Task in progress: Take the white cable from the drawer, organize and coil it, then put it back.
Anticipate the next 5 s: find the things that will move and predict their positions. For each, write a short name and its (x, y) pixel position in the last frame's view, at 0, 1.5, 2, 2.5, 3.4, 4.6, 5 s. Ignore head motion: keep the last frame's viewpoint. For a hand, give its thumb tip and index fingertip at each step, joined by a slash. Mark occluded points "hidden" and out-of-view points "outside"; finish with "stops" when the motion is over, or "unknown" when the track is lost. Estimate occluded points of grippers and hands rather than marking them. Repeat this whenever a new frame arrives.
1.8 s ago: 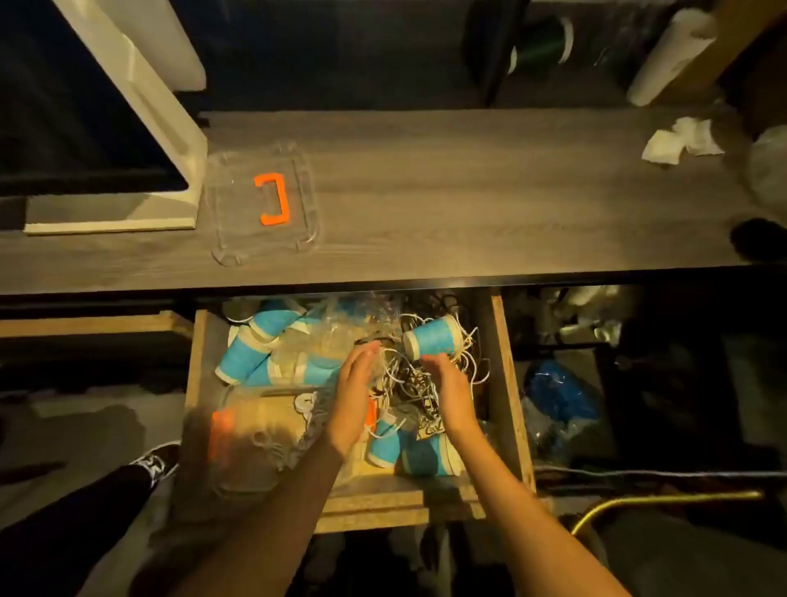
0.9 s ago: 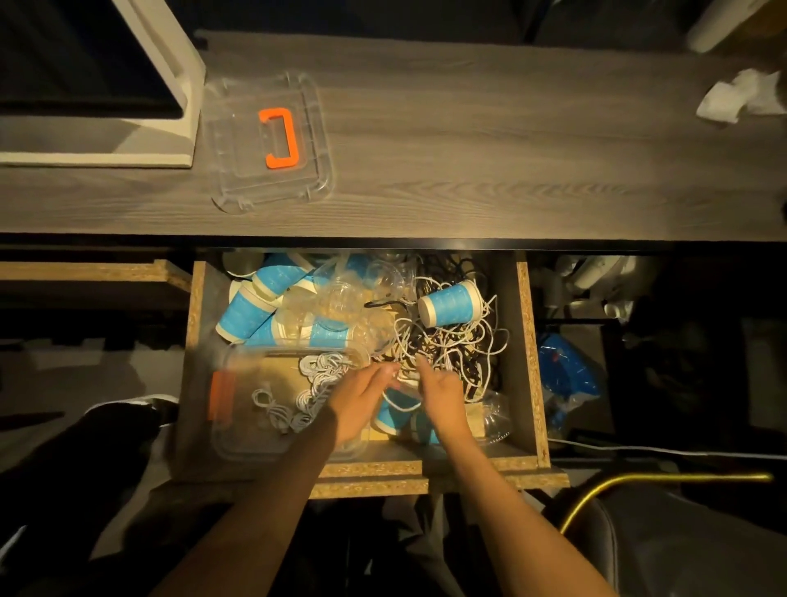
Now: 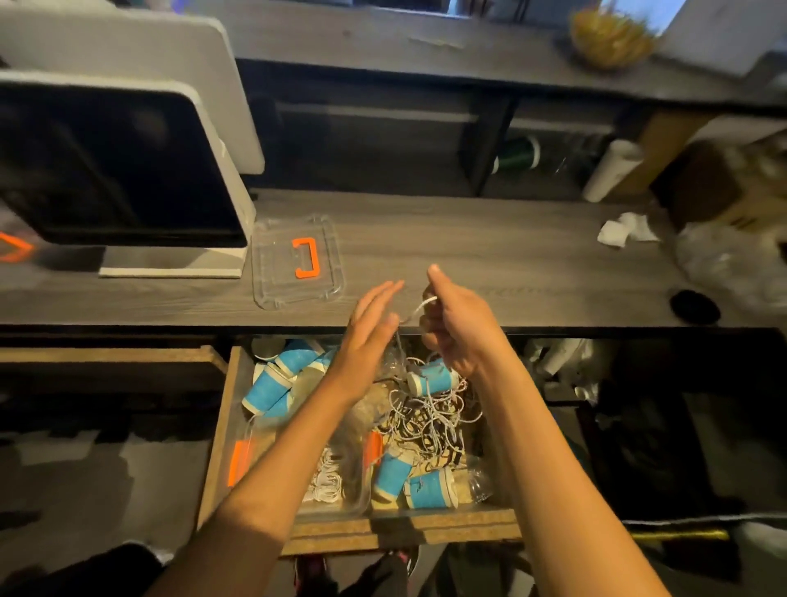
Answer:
white cable: (414, 318) (343, 299) (349, 288) (359, 310) (348, 327) (344, 379) (355, 368)
left hand: (395, 312)/(404, 288) (360, 206)/(354, 252) (335, 287)/(343, 318) (362, 316)/(360, 350) (352, 284)/(366, 333) (322, 295)/(347, 316) (373, 322)/(378, 400)
right hand: (431, 266)/(432, 299) (367, 229)/(350, 265) (425, 256)/(416, 249) (377, 286)/(374, 310) (370, 294)/(363, 300) (382, 322)/(375, 335) (391, 304)/(385, 319)

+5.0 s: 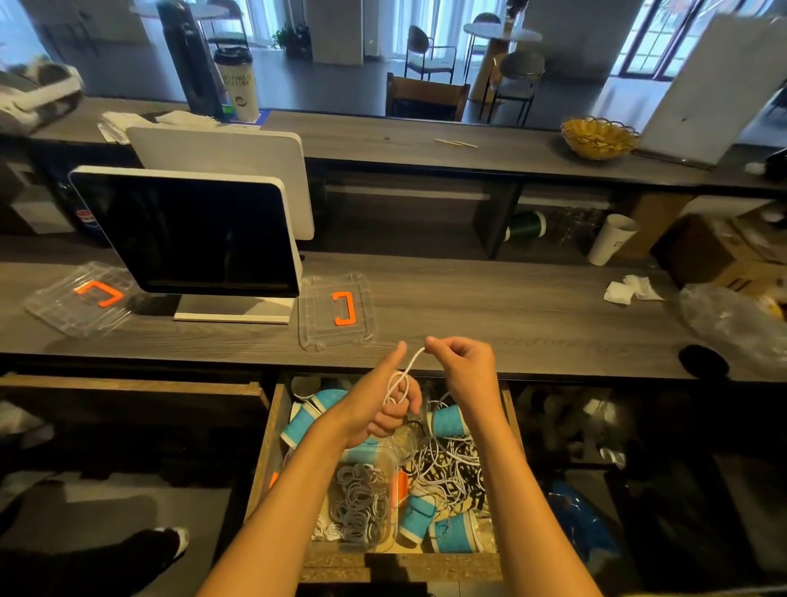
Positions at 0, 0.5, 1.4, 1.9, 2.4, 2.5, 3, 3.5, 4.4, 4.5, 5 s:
white cable: (400, 382) (338, 349) (400, 357) (337, 358) (396, 393) (395, 376) (349, 358) (394, 386) (341, 375) (365, 397) (401, 385)
left hand: (413, 347)/(417, 410) (307, 320)/(338, 318) (413, 359)/(394, 389) (302, 321)/(322, 320) (410, 347)/(412, 413) (427, 371)/(403, 406) (320, 328)/(350, 326) (395, 341)/(412, 402) (312, 323)/(332, 335) (348, 328)/(360, 355) (429, 379)/(414, 416)
right hand: (426, 337)/(421, 348) (417, 368)/(416, 386) (418, 349)/(417, 357) (425, 381)/(423, 387) (409, 355)/(402, 362) (407, 360)/(405, 371) (423, 380)/(422, 395) (412, 360)/(406, 361) (422, 390)/(417, 392) (418, 389)/(409, 388) (410, 361)/(409, 366)

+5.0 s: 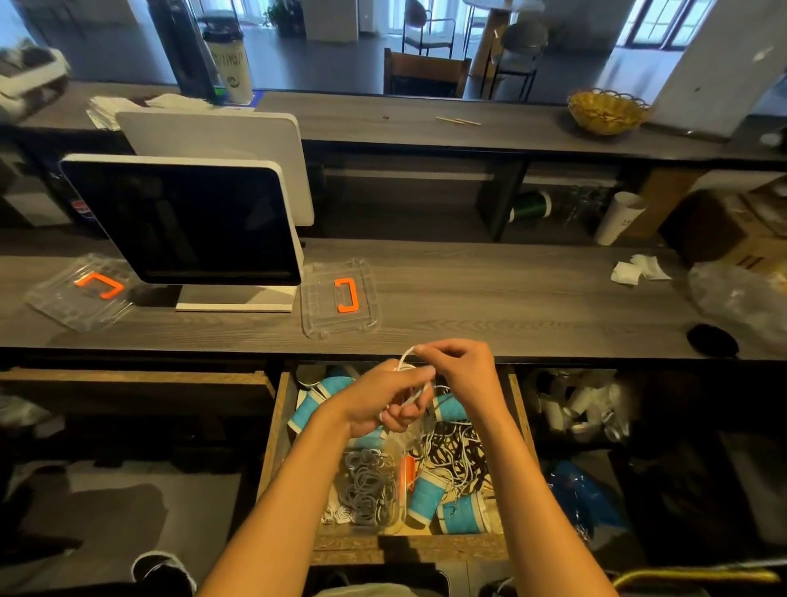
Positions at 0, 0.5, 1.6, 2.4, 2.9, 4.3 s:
white cable: (408, 373) (352, 352) (391, 369) (368, 341) (403, 340) (374, 351)
left hand: (436, 367)/(422, 404) (327, 323)/(353, 320) (413, 365)/(406, 390) (356, 320)/(377, 321) (388, 327)/(400, 316) (369, 326)/(365, 357)
right hand: (416, 349)/(415, 353) (419, 365)/(417, 375) (430, 364)/(426, 364) (389, 341)/(375, 372) (415, 326)/(421, 349) (386, 357)/(377, 353)

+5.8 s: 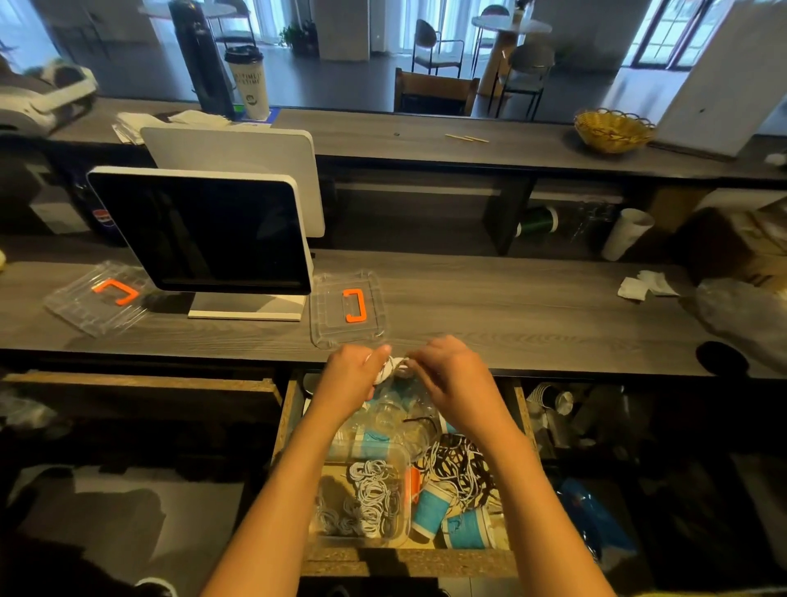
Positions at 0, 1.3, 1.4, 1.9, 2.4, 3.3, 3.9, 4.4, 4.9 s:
white cable: (392, 368) (395, 369) (396, 370) (406, 355) (407, 355) (402, 358) (406, 355) (397, 367) (392, 376)
left hand: (386, 343)/(373, 379) (390, 349)/(380, 384) (392, 350)/(383, 383) (403, 357)/(412, 352) (402, 353)/(409, 347) (399, 356)/(404, 335) (402, 352)/(406, 333) (396, 363)/(401, 346) (387, 371)/(396, 358)
right hand: (408, 361)/(405, 367) (398, 361)/(394, 365) (406, 359)/(405, 361) (434, 343)/(422, 340) (420, 345)/(415, 339) (413, 352)/(406, 352) (417, 351)/(416, 348) (410, 361)/(407, 352) (399, 369)/(393, 355)

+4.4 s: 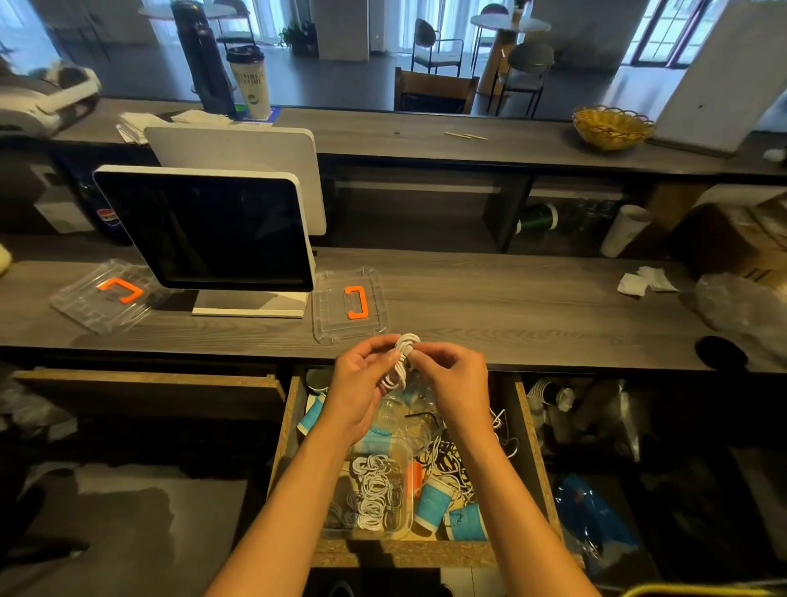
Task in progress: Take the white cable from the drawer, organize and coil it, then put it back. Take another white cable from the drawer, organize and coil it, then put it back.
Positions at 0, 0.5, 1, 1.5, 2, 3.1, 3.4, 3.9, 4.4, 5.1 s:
white cable: (400, 359) (394, 368) (383, 368) (375, 387) (354, 471) (387, 456) (387, 456) hidden hidden hidden
white cable: hidden hidden hidden hidden hidden (470, 459) (467, 425) (461, 389) (448, 334) (457, 276)
left hand: (398, 355)/(403, 339) (390, 363)/(398, 351) (379, 364)/(387, 352) (365, 383)/(370, 373) (342, 458)/(349, 463) (446, 436)/(456, 451) (455, 416)/(462, 435) (456, 379)/(455, 403) (446, 259)/(450, 275) (426, 290)/(435, 316)
right hand: (412, 353)/(409, 345) (402, 361)/(395, 348) (387, 366)/(382, 350) (385, 381)/(378, 380) (359, 447)/(351, 450) (469, 481)/(462, 475) (477, 421)/(469, 412) (482, 368)/(469, 368) (448, 361)/(429, 370) (472, 254)/(448, 265)

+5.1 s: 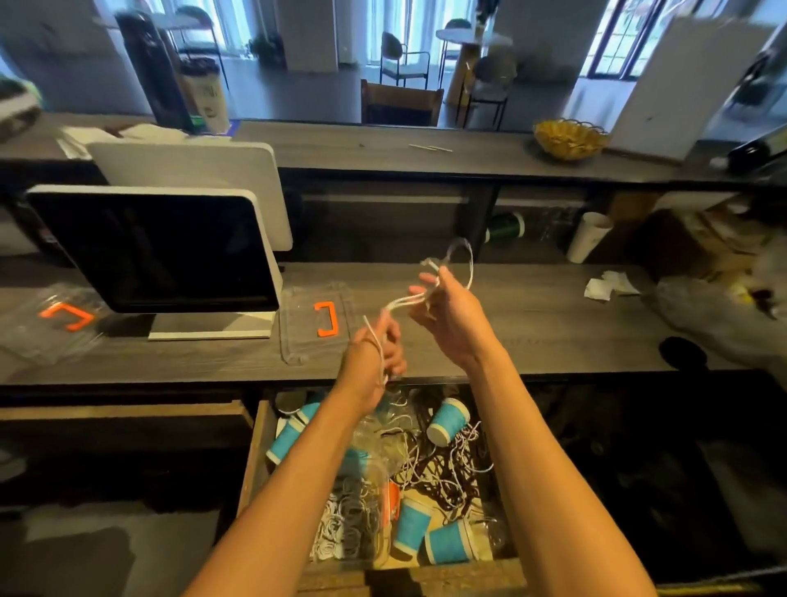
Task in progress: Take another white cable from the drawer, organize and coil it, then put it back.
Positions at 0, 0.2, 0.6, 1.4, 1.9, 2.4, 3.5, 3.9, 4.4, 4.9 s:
white cable: (421, 293) (372, 334) (412, 301) (382, 354) (385, 358) (391, 356) (388, 386) (382, 355) (336, 389) (389, 401)
left hand: (389, 310)/(399, 336) (370, 279)/(380, 297) (349, 278)/(368, 304) (373, 360)/(375, 367) (353, 332)/(371, 341) (384, 364)/(388, 394) (394, 342)/(400, 398) (362, 338)/(368, 377) (296, 315)/(323, 334) (405, 358)/(418, 391)
right hand: (435, 270)/(412, 282) (400, 332)/(366, 360) (465, 294)/(447, 309) (425, 328)/(419, 354) (411, 346)/(395, 350) (405, 345)/(399, 355) (390, 357)/(389, 364) (392, 358)/(392, 361) (394, 392)/(386, 394) (398, 354)/(390, 357)

